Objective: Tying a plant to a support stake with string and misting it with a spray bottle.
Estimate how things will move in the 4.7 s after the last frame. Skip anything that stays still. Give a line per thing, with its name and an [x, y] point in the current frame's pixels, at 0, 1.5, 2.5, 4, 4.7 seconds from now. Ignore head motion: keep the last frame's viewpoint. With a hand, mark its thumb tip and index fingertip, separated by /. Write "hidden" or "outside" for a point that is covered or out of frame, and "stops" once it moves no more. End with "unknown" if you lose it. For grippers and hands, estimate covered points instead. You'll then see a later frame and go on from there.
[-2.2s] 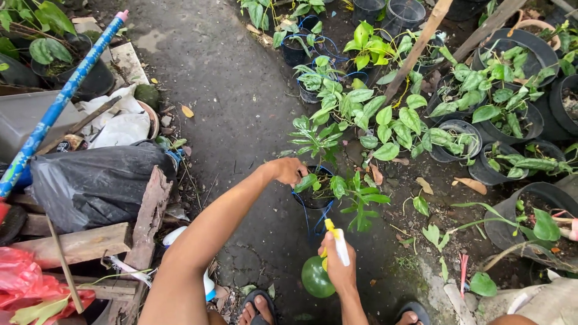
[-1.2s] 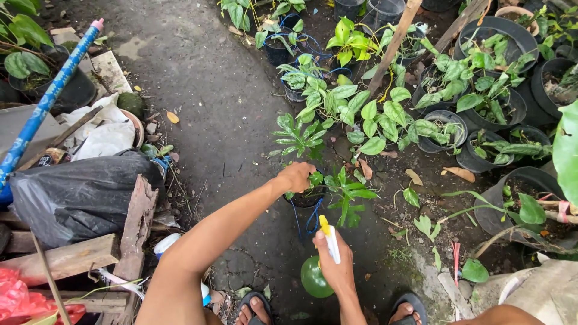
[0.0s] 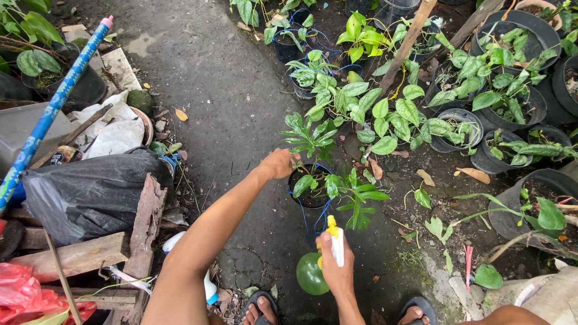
green spray bottle with yellow and white trigger head: [319, 265] [414, 200] [399, 190] [362, 232] [362, 232]
left hand: [284, 164]/[297, 159] [293, 139]/[292, 136] [319, 140]/[292, 136] [303, 128]/[304, 125] [293, 104]/[298, 113]
right hand: [327, 234]/[318, 244] [382, 165]/[389, 188] [380, 158]/[377, 156] [320, 132]/[318, 111] [313, 139]/[314, 126]

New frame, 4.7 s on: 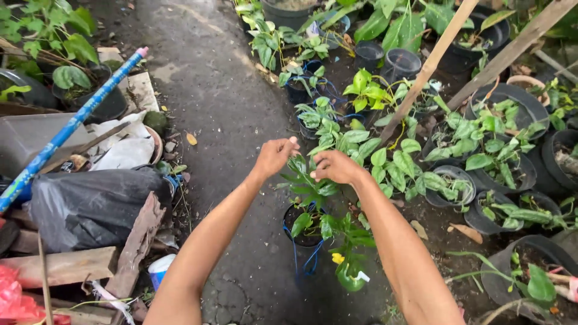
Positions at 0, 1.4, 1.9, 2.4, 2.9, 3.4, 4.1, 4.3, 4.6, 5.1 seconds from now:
left hand: [296, 141]/[300, 150] [306, 168]/[307, 177] [305, 162]/[299, 173] [308, 182]/[309, 181] [299, 186]/[301, 181] [289, 186]/[289, 186] [318, 191]/[325, 155] [315, 187]/[322, 162] [316, 183]/[314, 183] [318, 182]/[315, 184]
right hand: [311, 176]/[313, 164] [316, 173]/[317, 174] [317, 169]/[318, 174] [321, 183]/[323, 169] [325, 175]/[324, 167] [324, 170]/[330, 174] [322, 193]/[320, 181] [327, 187]/[326, 182] [332, 177]/[329, 174] [316, 193]/[325, 174]

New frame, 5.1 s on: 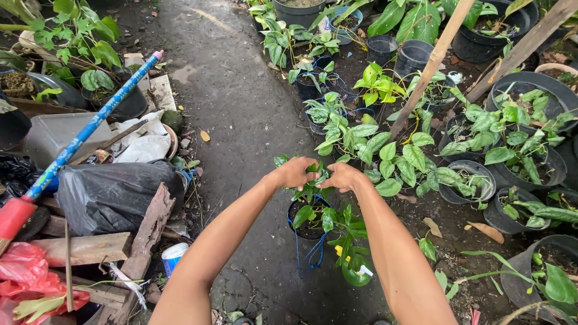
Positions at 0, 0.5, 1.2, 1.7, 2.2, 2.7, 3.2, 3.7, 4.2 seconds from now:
left hand: [319, 174]/[317, 176] [315, 164]/[319, 147] [320, 174]/[320, 168] [334, 167]/[323, 170] [321, 181]/[319, 164] [321, 180]/[314, 170] [318, 176]/[307, 173] [317, 175]/[305, 173] [309, 172]/[309, 169]
right hand: [319, 186]/[330, 168] [319, 187]/[332, 170] [320, 175]/[323, 173] [322, 185]/[325, 180] [329, 179]/[329, 179] [328, 191]/[335, 187] [325, 196]/[329, 193] [326, 202]/[329, 200] [325, 205]/[333, 184]

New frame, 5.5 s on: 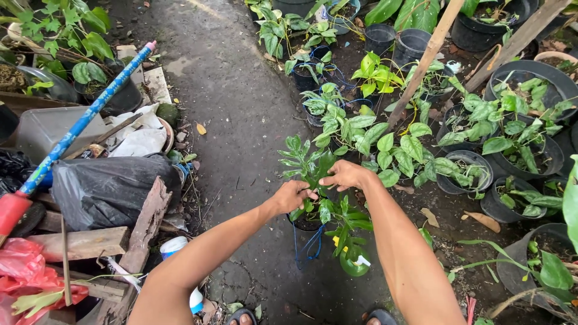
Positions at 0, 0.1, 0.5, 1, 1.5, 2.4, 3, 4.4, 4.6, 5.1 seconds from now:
left hand: [310, 192]/[311, 191] [307, 192]/[309, 187] [322, 202]/[311, 214] [347, 208]/[338, 210] [344, 198]/[337, 214] [349, 225]/[334, 233] [341, 218]/[341, 229] [335, 231]/[331, 223] [344, 230]/[335, 230] [328, 225]/[331, 237]
right hand: [317, 183]/[328, 172] [319, 182]/[329, 171] [321, 171]/[332, 161] [349, 204]/[351, 204] [358, 205]/[360, 202] [356, 223]/[356, 215] [365, 237]/[368, 234] [360, 241]/[365, 253] [361, 244]/[363, 256] [366, 250]/[365, 251]

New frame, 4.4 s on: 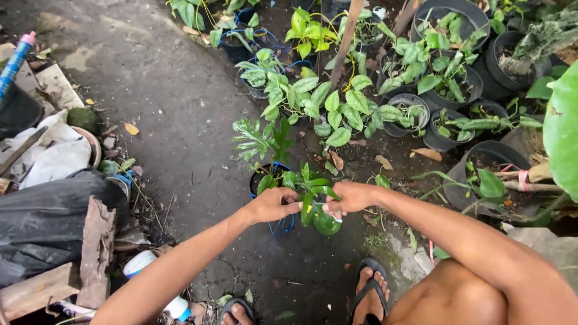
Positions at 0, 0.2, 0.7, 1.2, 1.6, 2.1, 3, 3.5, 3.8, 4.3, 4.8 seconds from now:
left hand: [302, 205]/[297, 198] [310, 202]/[302, 203] [294, 200]/[299, 211] [294, 190]/[291, 214] [293, 207]/[292, 213] [303, 201]/[302, 206] [307, 198]/[307, 208] [313, 231]/[309, 224] [299, 235]/[301, 233] [262, 188]/[257, 198] [267, 193]/[264, 190]
right hand: [327, 208]/[334, 218] [328, 210]/[332, 220] [334, 214]/[334, 215] [327, 219]/[324, 212] [313, 206]/[315, 212] [304, 212]/[306, 206] [313, 230]/[310, 218] [324, 237]/[314, 228] [330, 228]/[318, 212] [326, 191]/[325, 181] [336, 183]/[335, 171]

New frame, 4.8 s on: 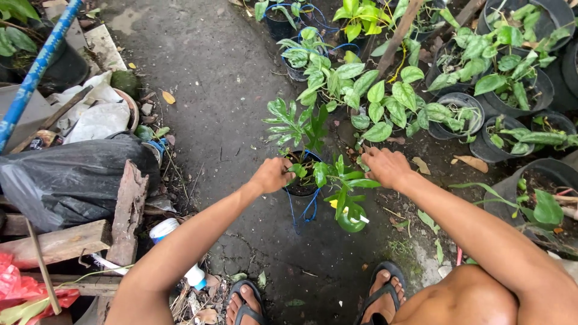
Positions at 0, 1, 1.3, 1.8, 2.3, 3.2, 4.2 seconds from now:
left hand: [294, 178]/[290, 174] [304, 156]/[293, 156] [317, 167]/[310, 160] [313, 164]/[311, 162] [311, 167]/[310, 164] [305, 168]/[304, 169] [276, 156]/[275, 150]
right hand: [367, 176]/[367, 163] [349, 166]/[350, 158] [341, 172]/[335, 154] [337, 171]/[341, 169] [338, 172]/[339, 167] [355, 181]/[351, 169] [382, 210]/[376, 185]

